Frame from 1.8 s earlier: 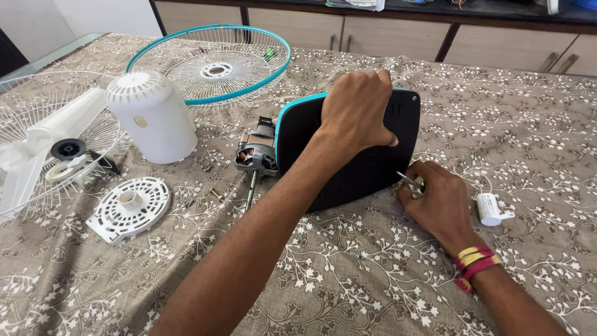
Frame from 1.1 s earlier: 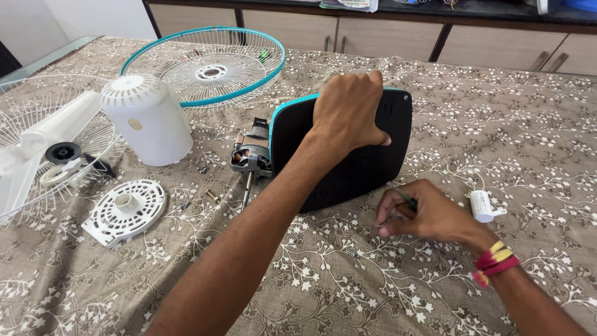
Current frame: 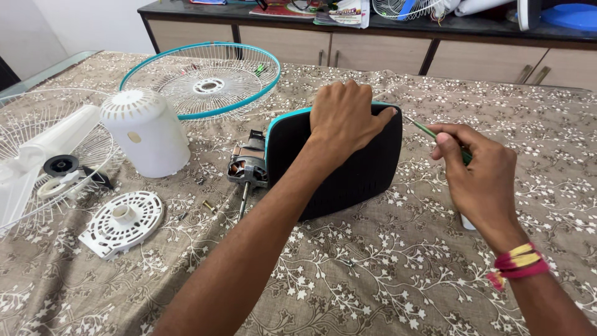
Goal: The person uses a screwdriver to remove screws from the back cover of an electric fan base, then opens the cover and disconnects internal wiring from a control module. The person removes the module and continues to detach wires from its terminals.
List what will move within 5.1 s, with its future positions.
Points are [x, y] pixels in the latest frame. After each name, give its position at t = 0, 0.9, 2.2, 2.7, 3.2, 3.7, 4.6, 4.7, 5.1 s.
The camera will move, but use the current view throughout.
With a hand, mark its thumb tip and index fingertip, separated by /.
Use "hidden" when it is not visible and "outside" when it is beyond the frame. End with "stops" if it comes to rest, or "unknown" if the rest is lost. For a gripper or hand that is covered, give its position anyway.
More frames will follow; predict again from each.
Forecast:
green-handled screwdriver: [437, 137] [424, 128] [424, 122] [416, 124] [422, 123] [422, 120] [430, 120] stops
right hand: [441, 137]/[432, 128] [421, 131]/[420, 119] [421, 131]/[417, 118] [416, 127]/[425, 134] [408, 128]/[429, 109] [431, 129]/[419, 129] [411, 124]/[438, 100] [429, 123]/[440, 118] [428, 125]/[429, 119]

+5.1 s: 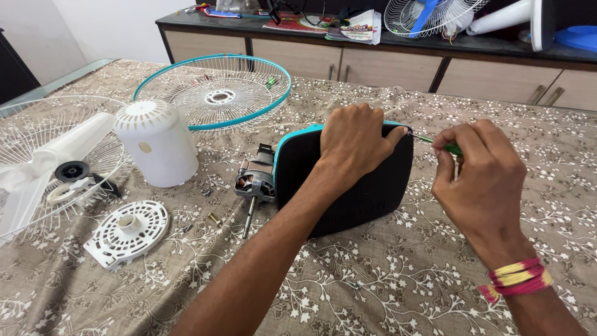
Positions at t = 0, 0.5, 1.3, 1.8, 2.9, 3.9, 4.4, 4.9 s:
green-handled screwdriver: [442, 145] [441, 147] [442, 147] [436, 146] [419, 131] [364, 274] [378, 265] [388, 243]
small metal screw: [409, 132] [410, 132] [410, 133] [408, 135] hidden hidden [359, 289] [359, 289]
left hand: [406, 132]/[364, 143] [407, 133]/[364, 144] [406, 133]/[361, 147] [406, 133]/[363, 144] [396, 110]/[369, 139] [391, 113]/[370, 138] [395, 115]/[369, 143] [398, 129]/[386, 104]
right hand: [441, 149]/[442, 144] [441, 140]/[451, 133] [442, 151]/[446, 139] [439, 152]/[450, 145] [411, 132]/[419, 137] [358, 282]/[353, 270] [355, 272]/[353, 270] [372, 246]/[379, 238]

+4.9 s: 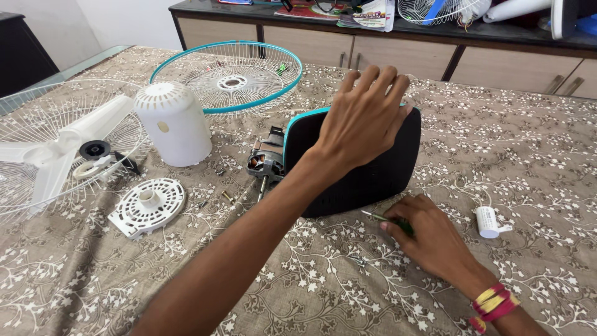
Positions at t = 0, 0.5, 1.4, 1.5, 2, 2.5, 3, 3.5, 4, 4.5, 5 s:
black base cover: [357, 170] [357, 170] [357, 170] [357, 170] [357, 170] [357, 170] [357, 170] [357, 170] [357, 170] [357, 170] [366, 160]
small metal screw: [363, 264] [359, 269] [351, 277] hidden hidden hidden hidden hidden [209, 219] stops
small metal screw: [359, 261] hidden hidden hidden [279, 229] hidden hidden hidden hidden [209, 220] [209, 220]
left hand: [408, 108]/[397, 83] [330, 214]/[332, 204] [147, 137]/[158, 137] [138, 142]/[150, 140] [161, 146]/[172, 145] [171, 149]/[181, 147] [149, 143]/[164, 142] [155, 145]/[168, 145] [155, 149]/[167, 148] [176, 149]/[186, 150] [277, 145]/[273, 134]
right hand: [378, 223]/[386, 216] [385, 272]/[370, 263] [350, 284]/[348, 277] [353, 283]/[354, 279] [280, 232]/[279, 226] [326, 281]/[328, 277] [330, 268]/[325, 262] [217, 226]/[221, 222] [210, 223]/[203, 220] [234, 181]/[228, 174] [397, 141]/[430, 99]

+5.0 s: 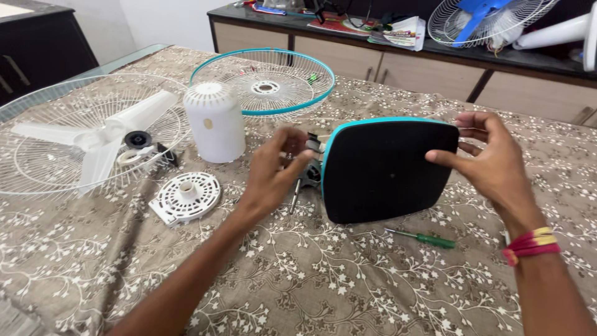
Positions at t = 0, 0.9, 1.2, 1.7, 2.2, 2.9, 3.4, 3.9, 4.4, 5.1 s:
green-handled screwdriver: [422, 238] [422, 238] [422, 238] [422, 238] [422, 238] [446, 244] [468, 221] [460, 199] [413, 183] [409, 181]
black base cover: [391, 173] [383, 176] [386, 182] [394, 219] [384, 282] [395, 290] [389, 286] stops
left hand: [310, 153]/[306, 143] [352, 164]/[340, 124] [330, 144]/[336, 124] [328, 143]/[339, 120] [332, 149]/[335, 117] [406, 254]/[406, 217] outside/[431, 287] [369, 175]/[360, 136] [388, 167]/[376, 122] [387, 173]/[374, 127]
right hand: [426, 155]/[459, 117] [414, 162]/[454, 146] [424, 170]/[465, 147] [433, 235]/[411, 219] outside/[398, 310] [447, 253]/[441, 236] [487, 230]/[492, 230] [486, 211]/[487, 211] [421, 194]/[417, 184] [419, 188]/[414, 185]

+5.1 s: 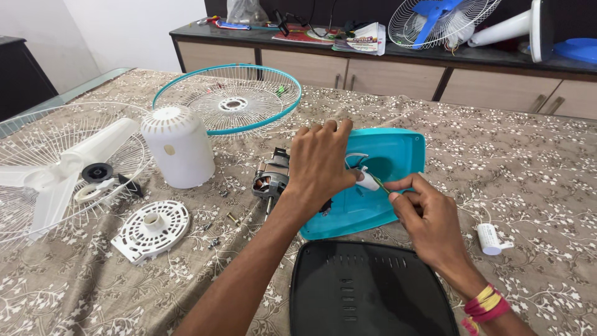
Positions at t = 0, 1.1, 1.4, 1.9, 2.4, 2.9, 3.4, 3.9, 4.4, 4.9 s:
green-handled screwdriver: [384, 189] [386, 188] [380, 185] [375, 177] stops
left hand: [361, 182]/[345, 137] [364, 183]/[342, 141] [362, 181]/[341, 138] [361, 180]/[340, 134] [358, 176]/[341, 143] [356, 171]/[340, 144] [354, 166]/[340, 143] stops
right hand: [394, 196]/[389, 193] [396, 193]/[394, 188] [391, 188]/[389, 191] [384, 187]/[379, 175] [385, 178]/[393, 180] [391, 193]/[384, 186] [388, 192]/[388, 184] [387, 185]/[391, 173] [390, 186]/[400, 173] [394, 187]/[388, 178]

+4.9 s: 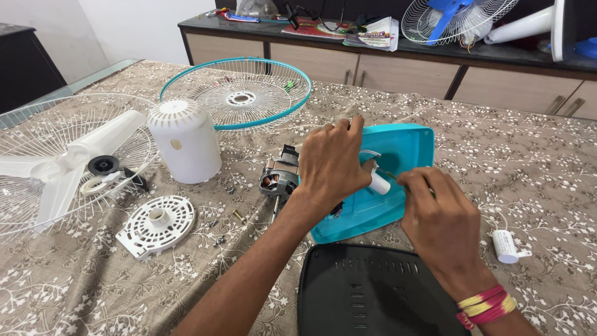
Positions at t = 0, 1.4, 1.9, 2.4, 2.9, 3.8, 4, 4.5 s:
green-handled screwdriver: [396, 178] [416, 174] [385, 182] [390, 187] [415, 175] [407, 179] [395, 202] [280, 272]
white cylindrical capacitor: [379, 184] [379, 184] [372, 177] [374, 185] [379, 198] stops
left hand: [368, 165]/[353, 137] [368, 163]/[352, 137] [353, 158]/[352, 138] [349, 161]/[352, 139] [353, 158]/[351, 135] [357, 160]/[348, 138] [365, 139]/[345, 116] [246, 55]/[245, 57]
right hand: [409, 188]/[404, 179] [394, 183]/[408, 181] [378, 172]/[383, 166] [382, 179]/[387, 170] [393, 180]/[397, 170] [398, 182]/[399, 172] [373, 215]/[367, 209] [273, 278]/[267, 265]

